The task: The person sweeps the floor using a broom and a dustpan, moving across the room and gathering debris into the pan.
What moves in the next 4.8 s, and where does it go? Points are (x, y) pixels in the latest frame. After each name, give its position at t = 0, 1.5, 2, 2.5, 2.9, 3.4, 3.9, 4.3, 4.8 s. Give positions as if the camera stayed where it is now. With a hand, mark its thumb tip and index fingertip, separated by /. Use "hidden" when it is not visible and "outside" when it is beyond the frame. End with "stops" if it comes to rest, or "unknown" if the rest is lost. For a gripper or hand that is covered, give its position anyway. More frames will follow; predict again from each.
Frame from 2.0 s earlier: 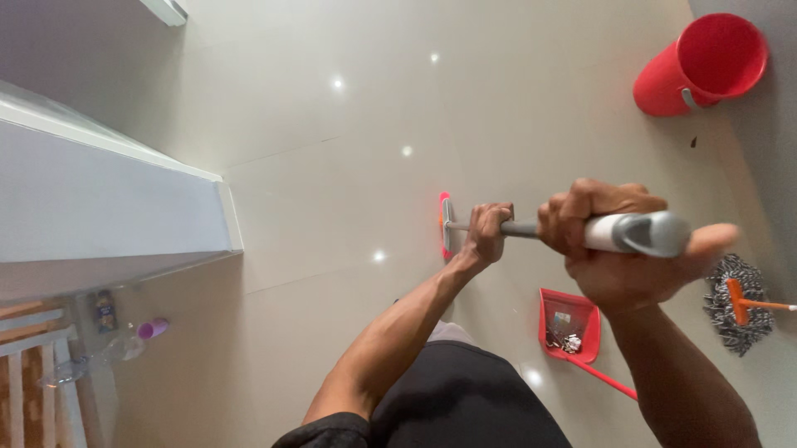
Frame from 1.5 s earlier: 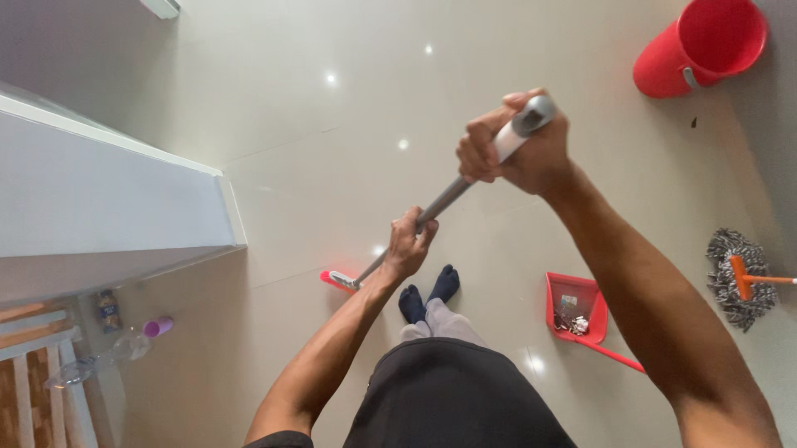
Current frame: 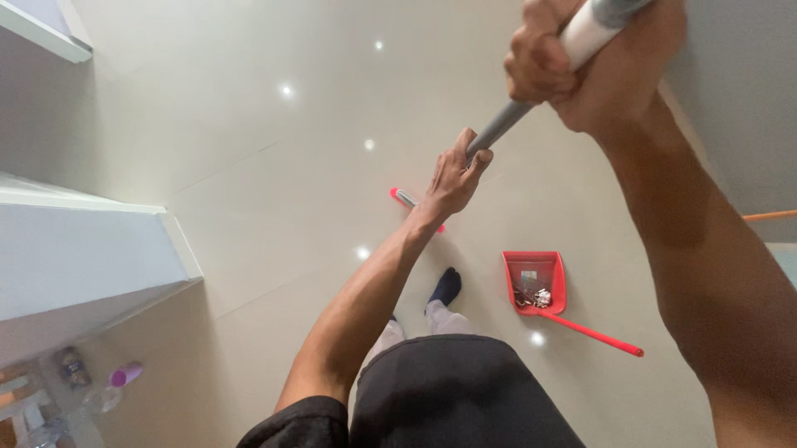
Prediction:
grey-handled broom with pink bristles: (481, 143) (426, 151) (486, 188) (461, 200) (488, 200) (476, 187) (504, 211) (549, 206) (514, 171)
left hand: (491, 148)/(478, 152) (428, 154)/(416, 149) (492, 193)/(486, 198) (464, 203)/(453, 209) (495, 199)/(482, 205) (477, 181)/(471, 196) (509, 198)/(496, 209) (548, 199)/(534, 207) (516, 170)/(499, 162)
right hand: outside/(575, 76) (481, 105)/(485, 153) (539, 125)/(553, 189) (561, 129)/(581, 160) (553, 168)/(591, 187) (610, 143)/(634, 168) (590, 197)/(615, 235) (714, 220)/(712, 254) (543, 188)/(541, 208)

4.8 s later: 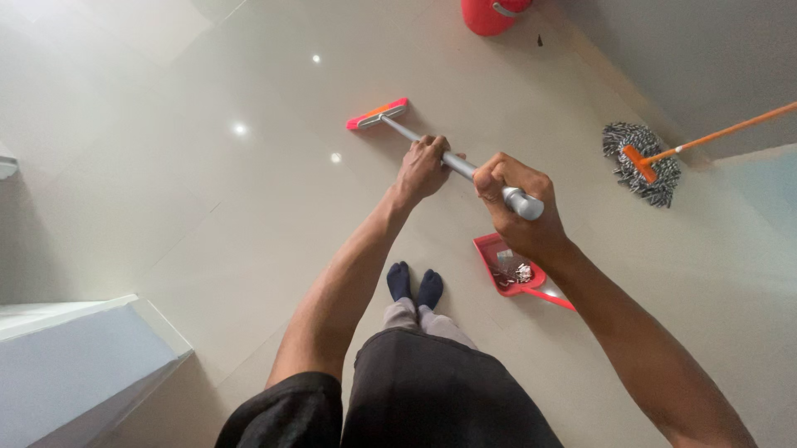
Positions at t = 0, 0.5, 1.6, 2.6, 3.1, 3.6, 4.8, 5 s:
grey-handled broom with pink bristles: (456, 163) (524, 219) (489, 192) (522, 186) (441, 181) (440, 180) (333, 192) (344, 180)
left hand: (463, 160)/(446, 157) (522, 228)/(516, 221) (496, 183)/(488, 194) (530, 176)/(514, 192) (437, 182)/(434, 190) (445, 163)/(433, 172) (341, 192)/(336, 201) (356, 179)/(349, 190)
right hand: (476, 176)/(482, 193) (576, 201)/(578, 250) (525, 124)/(534, 193) (587, 127)/(602, 195) (571, 104)/(560, 156) (509, 168)/(504, 203) (373, 140)/(393, 155) (378, 104)/(402, 132)

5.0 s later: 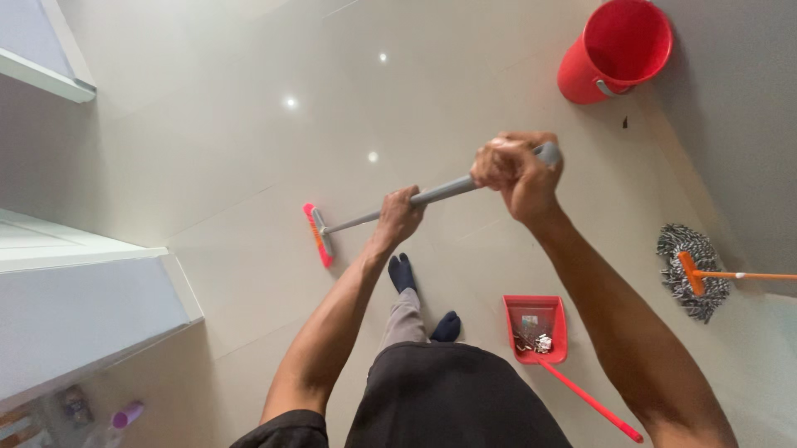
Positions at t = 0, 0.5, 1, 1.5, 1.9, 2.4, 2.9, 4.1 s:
grey-handled broom with pink bristles: (425, 197) (510, 192) (458, 183) (520, 185) (492, 132) (568, 190) (525, 145) (432, 176)
left hand: (425, 196)/(415, 204) (514, 182)/(499, 202) (465, 176)/(451, 188) (530, 166)/(508, 188) (501, 124)/(478, 115) (573, 201)/(556, 194) (518, 150)/(506, 142) (436, 179)/(427, 187)
right hand: (502, 141)/(516, 173) (634, 123)/(657, 184) (526, 117)/(551, 158) (620, 147)/(622, 209) (569, 119)/(545, 158) (672, 96)/(642, 186) (683, 96)/(651, 161) (487, 96)/(516, 135)

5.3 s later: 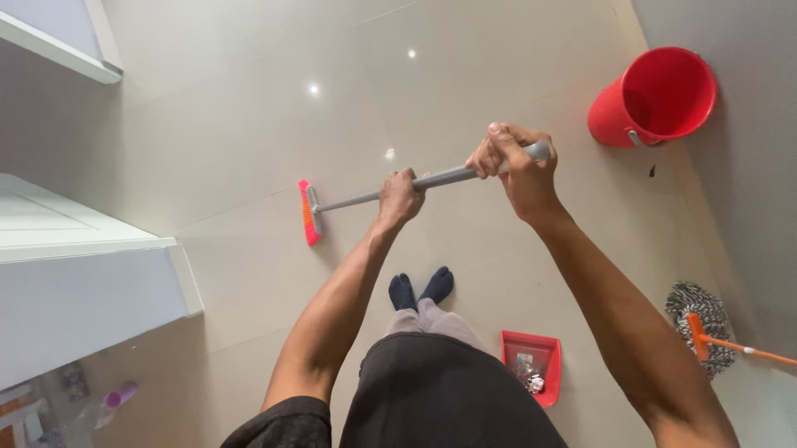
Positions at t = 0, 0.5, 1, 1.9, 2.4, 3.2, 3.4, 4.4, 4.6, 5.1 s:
grey-handled broom with pink bristles: (426, 182) (525, 186) (498, 168) (453, 218) (459, 232) (468, 213) (482, 211) (524, 222) (551, 228) (610, 278)
left hand: (431, 174)/(414, 182) (533, 186)/(520, 183) (502, 157)/(492, 159) (452, 222)/(439, 229) (471, 218)/(452, 230) (467, 215)/(462, 219) (483, 212)/(475, 220) (523, 217)/(514, 221) (557, 218)/(534, 219) (586, 267)/(586, 256)
right hand: (495, 125)/(495, 161) (605, 100)/(605, 178) (539, 187)/(540, 204) (559, 139)/(544, 172) (508, 197)/(532, 236) (554, 149)/(561, 181) (569, 145)/(578, 178) (673, 187)/(637, 223) (708, 220)/(670, 247) (766, 328)/(719, 371)

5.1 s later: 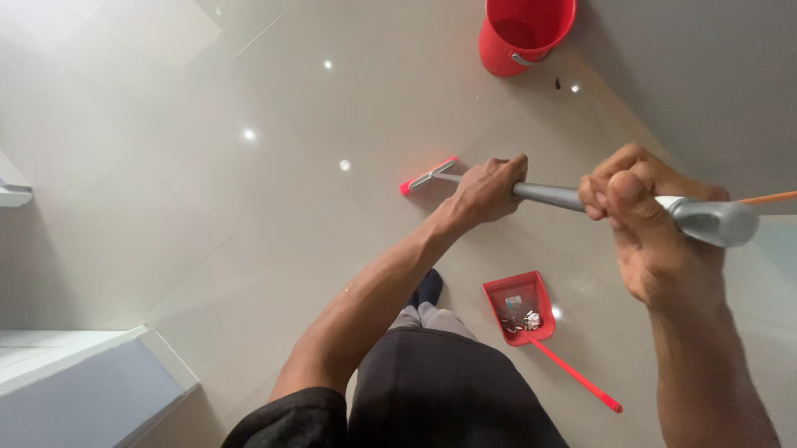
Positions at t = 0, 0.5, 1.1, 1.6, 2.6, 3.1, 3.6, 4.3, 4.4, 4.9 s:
grey-handled broom with pink bristles: (528, 192) (490, 174) (579, 250) (534, 179) (587, 209) (620, 245) (495, 232) (489, 224) (509, 230) (601, 236)
left hand: (520, 190)/(516, 180) (483, 176)/(485, 152) (568, 252)/(568, 238) (520, 181)/(527, 155) (573, 214)/(583, 197) (593, 252)/(596, 240) (496, 235)/(486, 238) (492, 224)/(484, 228) (513, 224)/(501, 229) (607, 222)/(586, 233)
right hand: (631, 178)/(622, 234) (515, 203)/(517, 216) (683, 290)/(678, 331) (577, 202)/(569, 225) (607, 230)/(605, 241) (736, 235)/(708, 278) (649, 153)/(634, 195) (556, 156)/(583, 201) (585, 170)/(607, 223) (784, 210)/(771, 276)

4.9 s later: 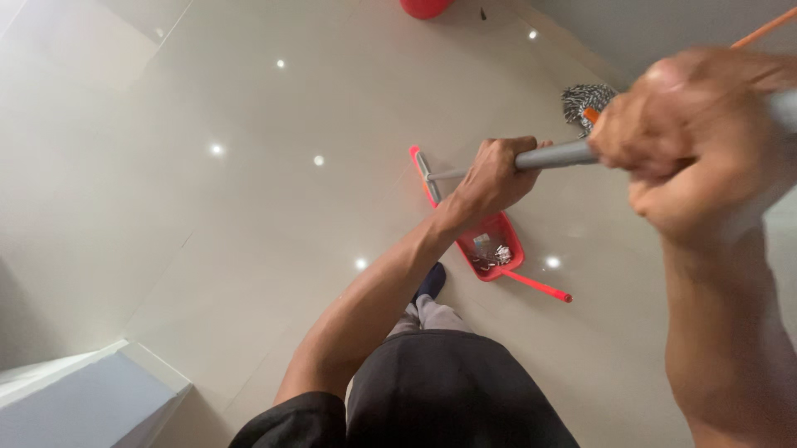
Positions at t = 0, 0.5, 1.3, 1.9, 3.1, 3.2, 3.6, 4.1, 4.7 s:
grey-handled broom with pink bristles: (533, 159) (515, 165) (571, 173) (526, 149) (509, 163) (510, 162) (525, 180) (533, 153) (517, 178)
left hand: (547, 148)/(530, 164) (515, 156)/(502, 162) (572, 173)/(556, 177) (524, 169)/(529, 161) (513, 137)/(502, 162) (511, 133)/(501, 158) (543, 125)/(523, 158) (596, 130)/(550, 157) (550, 211)/(525, 221)
right hand: (681, 79)/(683, 157) (662, 128)/(615, 190) (778, 161)/(742, 211) (494, 194)/(524, 206) (485, 161)/(489, 152) (490, 161)/(491, 159) (507, 176)/(508, 181) (514, 128)/(509, 143) (493, 176)/(512, 169)

